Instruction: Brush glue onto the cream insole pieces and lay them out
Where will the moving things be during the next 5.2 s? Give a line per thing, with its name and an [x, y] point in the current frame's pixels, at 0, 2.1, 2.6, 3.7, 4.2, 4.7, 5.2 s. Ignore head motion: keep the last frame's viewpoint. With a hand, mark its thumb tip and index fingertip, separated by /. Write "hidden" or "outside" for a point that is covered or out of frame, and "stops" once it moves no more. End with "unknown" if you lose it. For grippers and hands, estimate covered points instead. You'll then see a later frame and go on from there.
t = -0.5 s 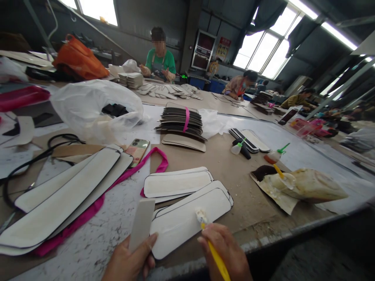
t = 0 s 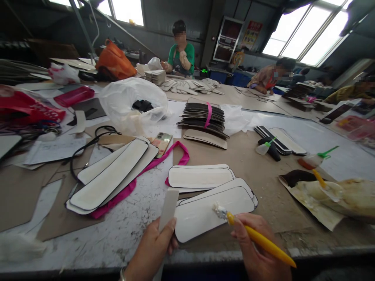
yellow-handled glue brush: [252, 233] [209, 214] [190, 213] [243, 199] [241, 197] [242, 195] [261, 203]
single white fabric strip: hidden [220, 242] [220, 241] [207, 213] [206, 213] [207, 214] [209, 215]
right hand: [231, 226]/[229, 223] [199, 222]/[211, 230] [188, 220]/[192, 221] [239, 200]/[243, 202] [242, 196]/[241, 200] [238, 195]/[244, 197] [253, 199]/[254, 206]

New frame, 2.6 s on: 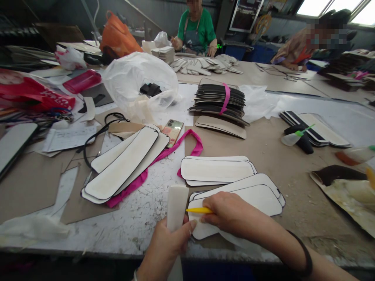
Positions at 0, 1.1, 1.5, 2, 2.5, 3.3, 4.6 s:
yellow-handled glue brush: [206, 210] [268, 199] [265, 196] [266, 193] [294, 205] [304, 228] [251, 208]
bunch of white fabric strips: [176, 209] [181, 208] hidden hidden hidden [165, 211] [189, 200]
cream insole piece with dark edge: [240, 201] [240, 201] [240, 201] [240, 201] [240, 201] [234, 223] [217, 167]
single white fabric strip: [240, 243] [224, 210] [224, 210] [225, 211] [226, 212] [232, 219] [217, 167]
left hand: [196, 219]/[187, 225] [201, 220]/[191, 238] unknown
right hand: [205, 218]/[208, 218] [263, 199]/[268, 202] [267, 195]/[266, 199] [262, 193]/[270, 196] [283, 200]/[282, 207] [282, 218]/[286, 235] [244, 196]/[240, 203]

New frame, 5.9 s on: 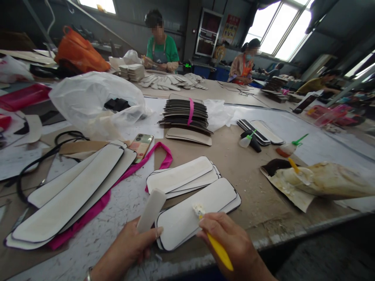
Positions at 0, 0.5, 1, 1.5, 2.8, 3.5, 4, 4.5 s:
yellow-handled glue brush: [212, 238] [203, 246] [208, 226] [266, 204] [250, 219] [178, 212] [175, 215] [229, 202]
bunch of white fabric strips: [151, 212] [153, 212] [152, 212] [150, 213] outside [144, 220] [145, 216] [138, 221]
single white fabric strip: hidden hidden hidden hidden [240, 249] [215, 237] [215, 242] [192, 218]
left hand: [164, 224]/[155, 233] [166, 224]/[159, 231] [166, 224]/[159, 230] [165, 224]/[156, 232] [188, 280]/outside [159, 230]/[154, 232] [164, 224]/[159, 227] [153, 229]/[148, 237]
right hand: [211, 224]/[204, 220] [194, 244]/[187, 234] [208, 222]/[202, 220] [256, 199]/[252, 195] [233, 213]/[234, 217] [175, 218]/[180, 219] [173, 218]/[177, 219] [221, 203]/[224, 207]

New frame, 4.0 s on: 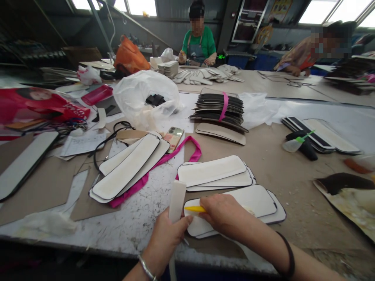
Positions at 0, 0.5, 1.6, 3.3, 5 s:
yellow-handled glue brush: [202, 209] [266, 212] [285, 210] [303, 240] outside
bunch of white fabric strips: [176, 202] [171, 204] [171, 203] [163, 209] hidden
cream insole piece with dark edge: [231, 205] [231, 205] [231, 205] [229, 227] hidden
single white fabric strip: [246, 250] [219, 217] [220, 217] [223, 222] hidden
left hand: [193, 214]/[188, 216] [184, 216]/[178, 221] [186, 214]/[176, 224] [181, 212]/[178, 223] unknown
right hand: [201, 211]/[204, 214] [256, 211]/[258, 216] [278, 207]/[279, 214] [279, 220]/[282, 231] outside

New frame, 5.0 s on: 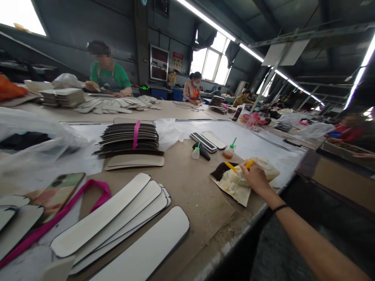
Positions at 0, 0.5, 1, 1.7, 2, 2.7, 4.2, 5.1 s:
yellow-handled glue brush: [249, 165] [241, 169] [214, 194] outside outside [176, 234] hidden [182, 238]
right hand: [241, 165]/[243, 165] [237, 171]/[238, 172] unknown

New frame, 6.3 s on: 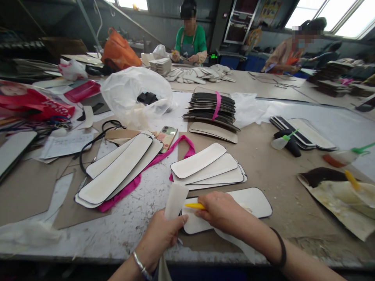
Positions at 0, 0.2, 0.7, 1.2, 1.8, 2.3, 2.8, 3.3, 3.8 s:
yellow-handled glue brush: [200, 206] [244, 211] [259, 199] [265, 193] [291, 204] [305, 222] [290, 224] [295, 229] [285, 221]
bunch of white fabric strips: [175, 201] [176, 203] [178, 205] [178, 206] [175, 208] [162, 210] [162, 214] [162, 209] hidden
cream insole piece with dark edge: [229, 206] [229, 206] [229, 206] [229, 206] [231, 213] [235, 221] [224, 223] [220, 226] [220, 221]
single white fabric strip: [237, 240] [220, 217] [221, 211] [222, 212] [230, 212] [235, 218] [223, 221] [218, 225] [218, 221]
left hand: [190, 213]/[182, 225] [189, 213]/[181, 224] [189, 215]/[182, 227] [190, 214]/[182, 227] [189, 217]/[181, 223] [179, 217]/[174, 219] [181, 221]/[181, 219] [181, 219]/[179, 221] unknown
right hand: [199, 213]/[204, 214] [237, 213]/[240, 218] [254, 199]/[258, 203] [264, 195]/[267, 199] [268, 199]/[272, 207] [274, 210]/[277, 214] [262, 211]/[263, 215] [269, 215]/[264, 219] [262, 212]/[263, 221]

